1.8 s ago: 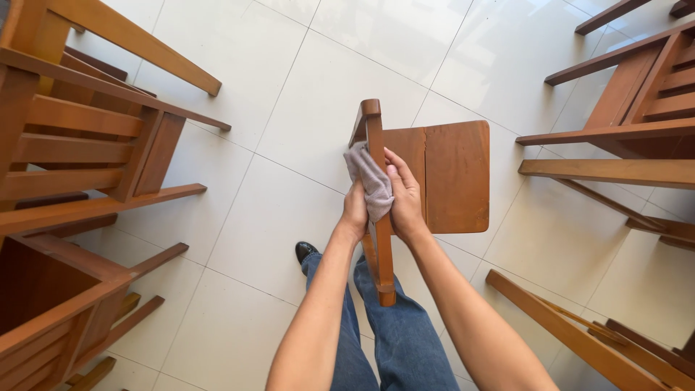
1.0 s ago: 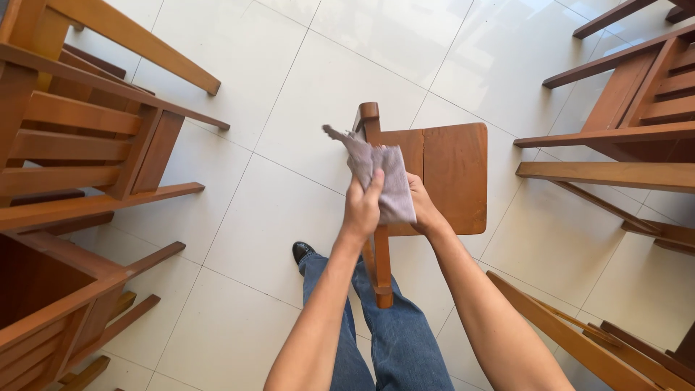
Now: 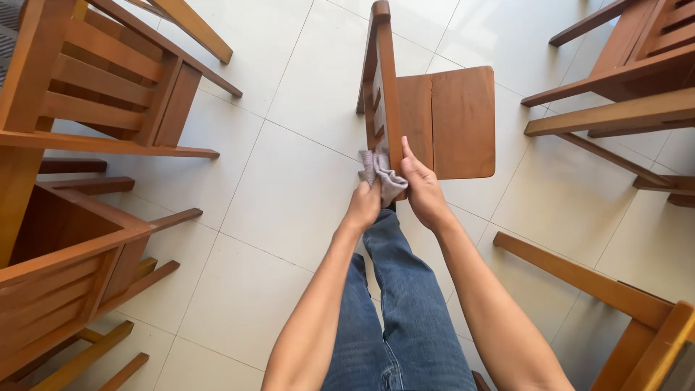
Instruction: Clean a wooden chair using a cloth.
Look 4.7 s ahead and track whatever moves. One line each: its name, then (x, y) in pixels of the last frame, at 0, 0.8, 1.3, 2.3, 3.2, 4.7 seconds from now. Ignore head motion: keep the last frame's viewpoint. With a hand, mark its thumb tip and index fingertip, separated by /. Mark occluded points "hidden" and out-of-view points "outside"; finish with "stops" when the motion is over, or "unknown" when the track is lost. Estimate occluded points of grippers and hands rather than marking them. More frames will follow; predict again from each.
grey-mauve cleaning cloth: (382, 176) (395, 188) (395, 179) (380, 199) (382, 189) (183, 322)
left hand: (381, 174)/(394, 179) (397, 199)/(394, 182) (402, 186)/(390, 176) (379, 199)/(386, 183) (374, 191)/(381, 176) (93, 323)/(135, 295)
right hand: (399, 166)/(400, 141) (403, 165)/(400, 139) (398, 172)/(401, 138) (409, 176)/(402, 164) (407, 198)/(404, 201) (242, 329)/(239, 297)

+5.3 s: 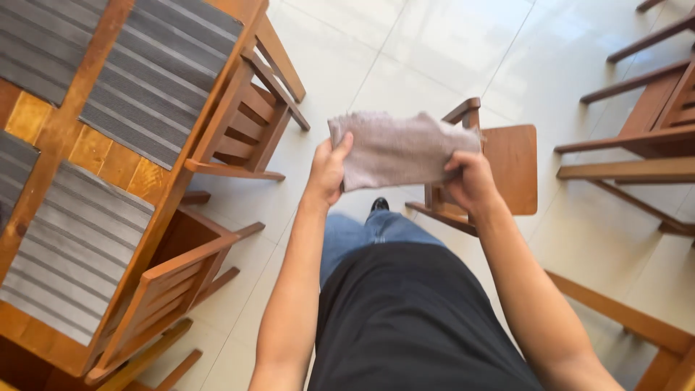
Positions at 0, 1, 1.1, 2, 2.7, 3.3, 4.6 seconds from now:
grey-mauve cleaning cloth: (400, 151) (594, 61) (607, 65) (494, 51) (428, 122) (436, 124) (446, 110)
left hand: (350, 134)/(361, 129) outside/(609, 15) outside/(630, 21) (547, 76)/(535, 92) (484, 108)/(486, 126) (481, 106)/(488, 126) (472, 104)/(474, 124)
right hand: (452, 165)/(446, 135) (592, 115)/(605, 104) (591, 120)/(605, 111) (470, 39)/(489, 80) (437, 109)/(441, 116) (445, 114)/(447, 119) (463, 107)/(460, 112)

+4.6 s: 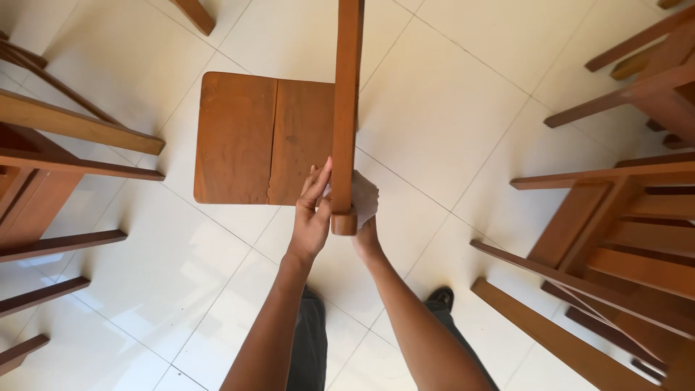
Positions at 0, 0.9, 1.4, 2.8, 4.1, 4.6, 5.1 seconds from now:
grey-mauve cleaning cloth: (365, 198) (378, 208) (372, 162) (375, 113) (365, 126) (363, 144) (370, 85)
left hand: (330, 195)/(333, 158) (333, 154)/(333, 147) (315, 141)/(337, 156) (309, 122)/(325, 104) (330, 121)/(334, 123) (331, 115)/(342, 125) (332, 47)/(352, 74)
right hand: (338, 197)/(339, 192) (365, 210)/(366, 187) (346, 164)/(346, 168) (354, 115)/(358, 107) (354, 135)/(355, 144) (361, 123)/(354, 128) (358, 90)/(357, 96)

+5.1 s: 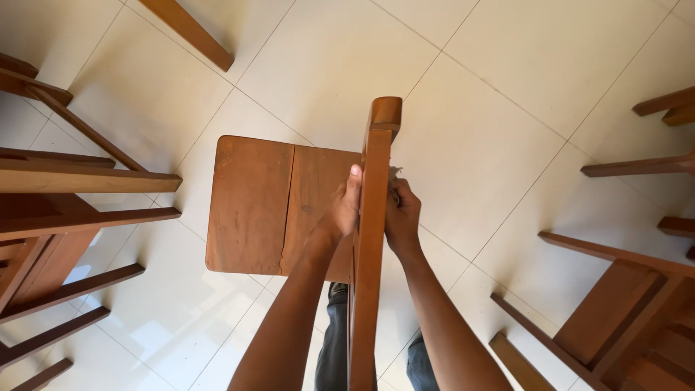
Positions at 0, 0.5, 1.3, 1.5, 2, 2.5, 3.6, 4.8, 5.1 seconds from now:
grey-mauve cleaning cloth: (393, 182) (398, 208) (407, 248) (408, 300) outside outside hidden hidden outside
left hand: (353, 164)/(374, 172) (352, 166)/(379, 180) (346, 232)/(354, 224) (349, 288)/(356, 271) outside outside unknown
right hand: (380, 189)/(379, 192) (371, 189)/(373, 181) (422, 241)/(411, 248) (430, 296)/(424, 293) outside unknown

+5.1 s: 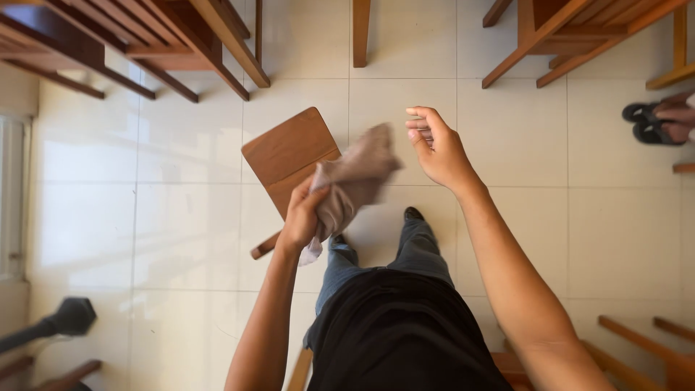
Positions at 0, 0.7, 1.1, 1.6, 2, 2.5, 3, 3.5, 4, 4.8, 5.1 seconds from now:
grey-mauve cleaning cloth: (350, 182) (395, 176) (374, 226) (366, 233) (361, 219) (345, 203) (296, 233) (298, 236) (328, 214) (350, 183) (346, 192)
left hand: (325, 186)/(337, 178) (353, 191)/(371, 168) (336, 261)/(330, 250) (349, 274)/(332, 262) (327, 251)/(319, 249) (270, 237)/(273, 237) (260, 239)/(255, 232) (259, 240)/(265, 233) (258, 240)/(264, 237) (337, 198)/(335, 200) (336, 201)/(333, 200)
right hand: (411, 132)/(408, 114) (442, 144)/(434, 139) (410, 190)/(402, 160) (404, 207)/(397, 200) (386, 180)/(386, 176) (328, 219)/(320, 199) (308, 244)/(279, 229) (293, 262)/(272, 231) (346, 216)/(324, 204) (352, 186)/(355, 180) (359, 188)/(354, 178)

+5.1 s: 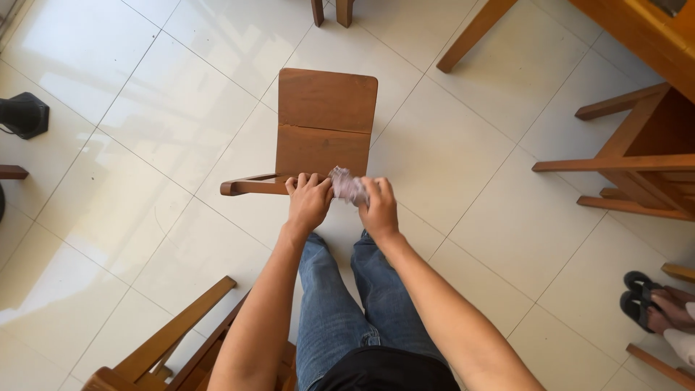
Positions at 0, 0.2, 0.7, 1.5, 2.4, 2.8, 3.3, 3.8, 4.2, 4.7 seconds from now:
grey-mauve cleaning cloth: (349, 187) (349, 184) (350, 192) (219, 194) (244, 174) (240, 174) (226, 166) (393, 222) (583, 270) (691, 196)
left hand: (333, 188)/(331, 185) (332, 187)/(331, 184) (331, 189)/(328, 187) (211, 196)/(243, 184) (242, 165)/(244, 170) (236, 187)/(235, 176) (225, 179)/(222, 166) (387, 234)/(393, 205) (578, 272)/(577, 251) outside/(692, 184)
right hand: (364, 191)/(366, 179) (357, 198)/(359, 180) (365, 205)/(357, 189) (223, 219)/(218, 191) (267, 185)/(272, 183) (268, 185)/(273, 183) (293, 176)/(291, 170) (459, 242)/(458, 230) (650, 307)/(658, 291) outside

